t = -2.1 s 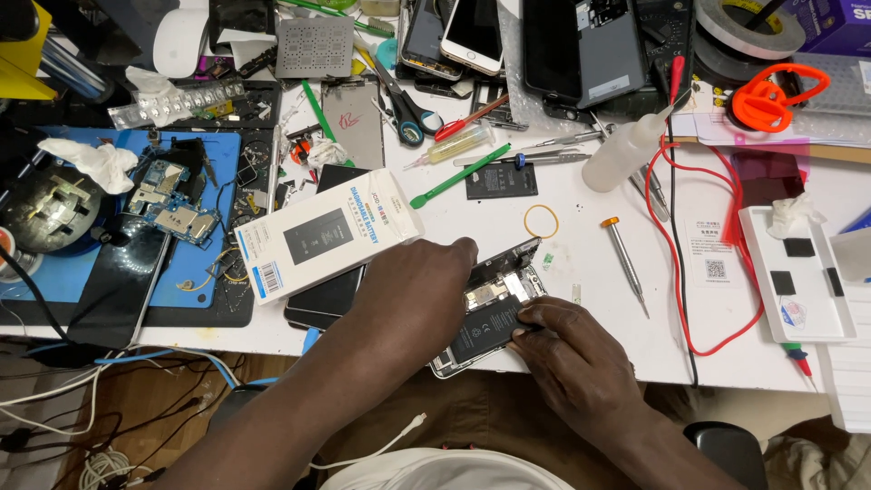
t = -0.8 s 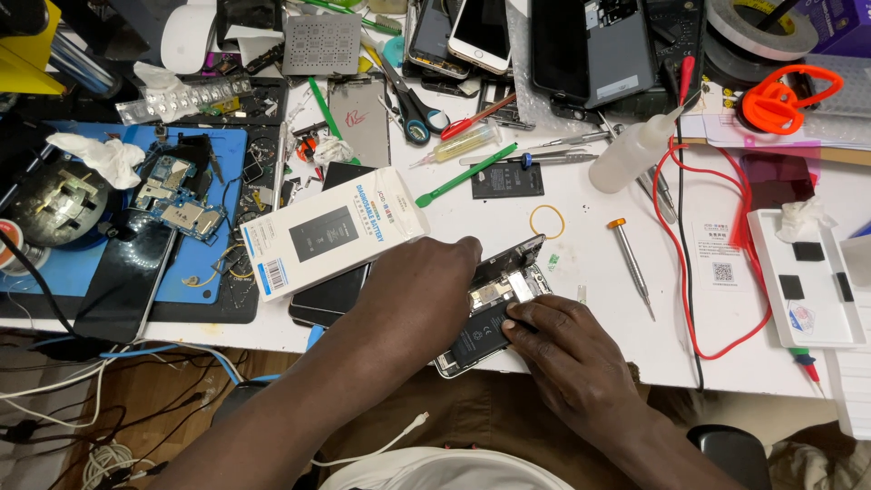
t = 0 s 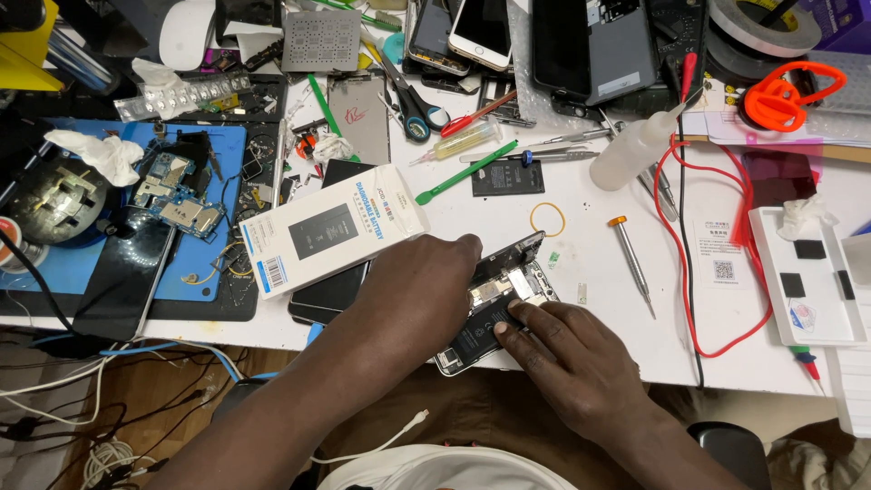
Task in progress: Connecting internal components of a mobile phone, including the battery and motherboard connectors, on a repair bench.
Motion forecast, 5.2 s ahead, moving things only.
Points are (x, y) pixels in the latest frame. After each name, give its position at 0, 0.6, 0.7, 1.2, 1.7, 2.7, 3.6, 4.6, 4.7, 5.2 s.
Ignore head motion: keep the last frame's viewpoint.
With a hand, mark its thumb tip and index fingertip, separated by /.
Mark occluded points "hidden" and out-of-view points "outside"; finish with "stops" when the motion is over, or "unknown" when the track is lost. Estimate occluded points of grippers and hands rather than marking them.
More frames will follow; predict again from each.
opened smartphone with black battery: (493, 310) (493, 308) (493, 309) (494, 308) (493, 308) (495, 309) (494, 310) (503, 302) (499, 316) (508, 348)
left hand: (442, 285)/(452, 280) (440, 284)/(453, 279) (442, 284)/(453, 276) (445, 284)/(452, 277) (444, 285)/(451, 279) (449, 310)/(464, 266) (437, 337)/(483, 261) (434, 323)/(470, 280) (433, 337)/(464, 298) (465, 368)/(473, 323)
right hand: (526, 347)/(503, 325) (523, 346)/(506, 323) (525, 346)/(506, 323) (519, 344)/(502, 322) (521, 354)/(501, 327) (525, 357)/(501, 327) (519, 355)/(501, 328) (464, 379)/(464, 342) (476, 398)/(487, 381) (494, 389)/(474, 407)

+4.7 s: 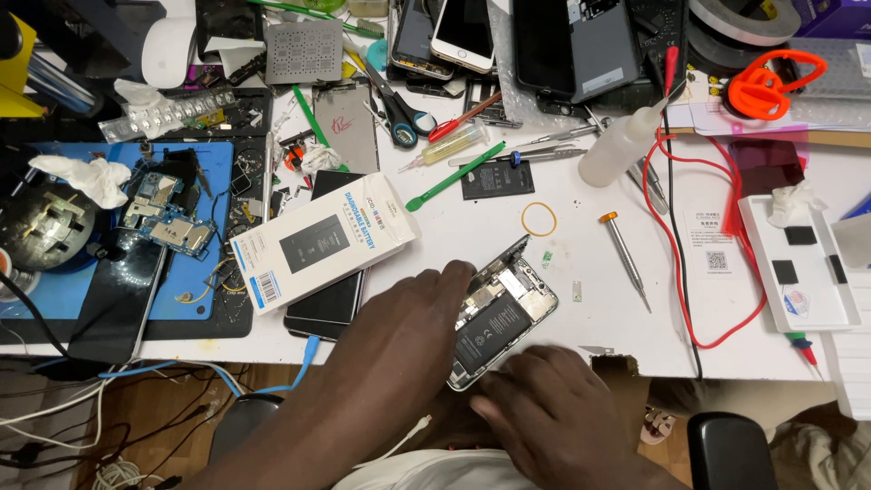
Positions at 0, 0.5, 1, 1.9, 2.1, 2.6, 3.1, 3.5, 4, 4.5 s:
opened smartphone with black battery: (494, 317) (505, 349) (520, 315) (505, 328) (486, 333) (479, 321) (508, 304) (512, 309) stops
small metal connector cover plate: (577, 291) (577, 291) (577, 291) (577, 291) (577, 291) (581, 285) (521, 326) (488, 311) hidden hidden
left hand: (429, 342)/(458, 300) (462, 371)/(468, 325) (523, 374)/(532, 293) (530, 361)/(530, 296) (505, 357)/(505, 294) (470, 303)/(487, 271) (502, 269)/(528, 250) (500, 259)/(532, 261) (505, 259)/(535, 272) (514, 288)/(518, 250)
right hand: (474, 400)/(484, 383) (492, 389)/(473, 409) (529, 348)/(515, 316) (506, 345)/(505, 324) (500, 350)/(480, 324) (592, 299)/(586, 275) (533, 322)/(533, 334) (500, 313)/(507, 317) (517, 342)/(490, 324) (528, 319)/(523, 309)

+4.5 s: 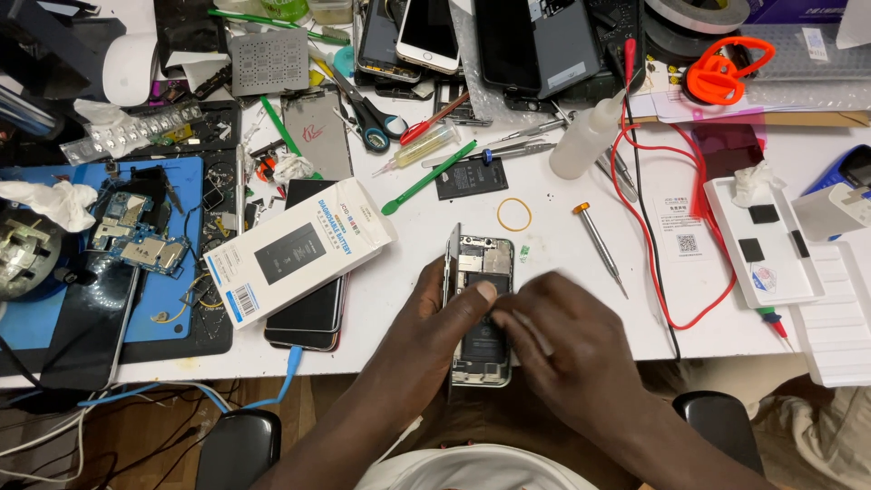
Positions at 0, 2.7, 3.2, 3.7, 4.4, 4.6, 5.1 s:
opened smartphone with black battery: (479, 310) (467, 335) (465, 336) (467, 330) (482, 324) stops
silver screwdriver with orange cap: (600, 246) (600, 246) (600, 246) (600, 246) (600, 246) (597, 233) (560, 312)
right hand: (501, 316)/(497, 306) (538, 308)/(509, 296) (534, 308)/(507, 297) (530, 304)/(506, 289) (598, 242)/(605, 212) (617, 243)/(616, 217) (581, 296)/(569, 238)

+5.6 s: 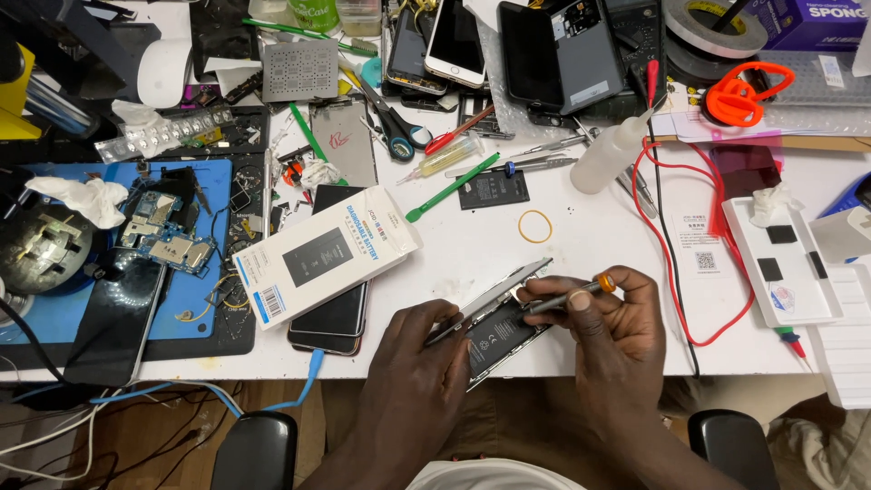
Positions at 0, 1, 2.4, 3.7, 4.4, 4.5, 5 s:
silver screwdriver with orange cap: (565, 298) (660, 228) (551, 304) stops
right hand: (576, 297)/(598, 287) (657, 231)/(673, 226) (553, 299)/(574, 268) (551, 302)/(573, 270) (545, 305)/(564, 273) stops

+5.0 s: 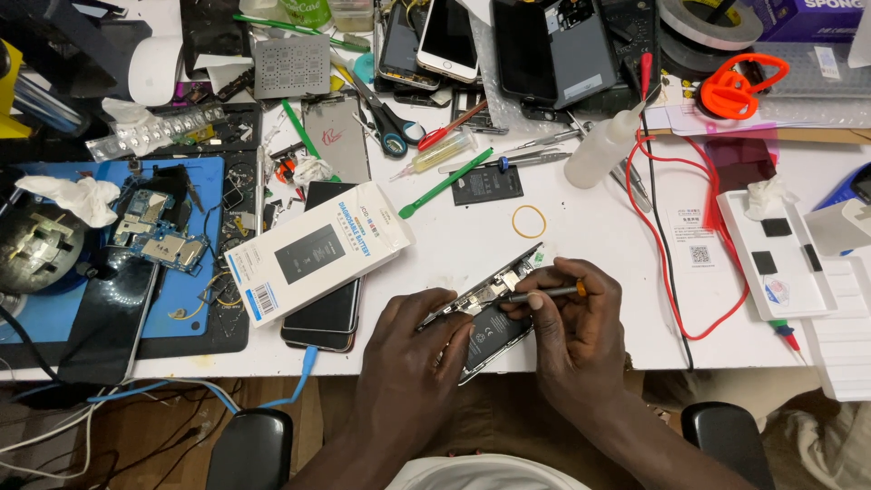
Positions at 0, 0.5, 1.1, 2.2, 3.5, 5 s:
silver screwdriver with orange cap: (542, 294) (535, 296) (531, 298) hidden (628, 219) (531, 303)
right hand: (539, 299)/(557, 267) (534, 303)/(552, 270) (529, 306)/(548, 272) (482, 284)/(456, 248) (632, 213)/(653, 216) (527, 298)/(547, 262)

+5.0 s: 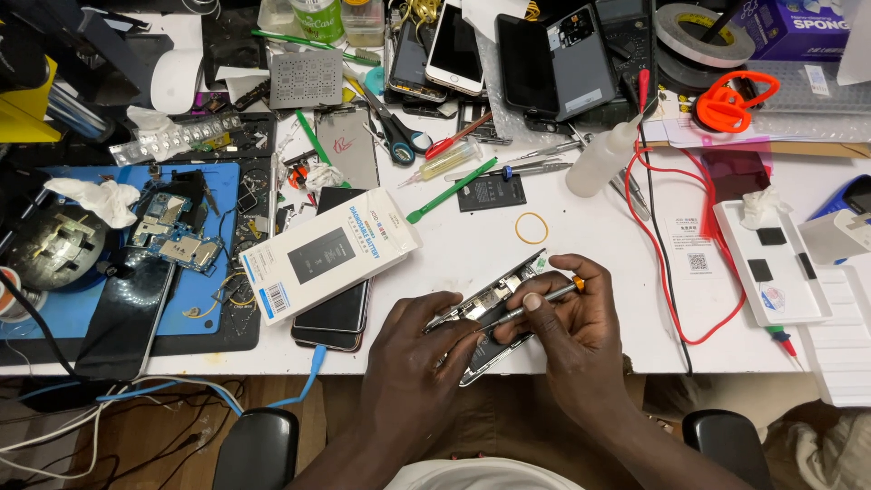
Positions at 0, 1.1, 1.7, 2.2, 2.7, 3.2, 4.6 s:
right hand: (531, 300)/(550, 266) (528, 300)/(551, 267) (522, 313)/(541, 283) (533, 300)/(555, 273) (537, 296)/(559, 272) (533, 299)/(553, 274) (522, 308)/(537, 280)

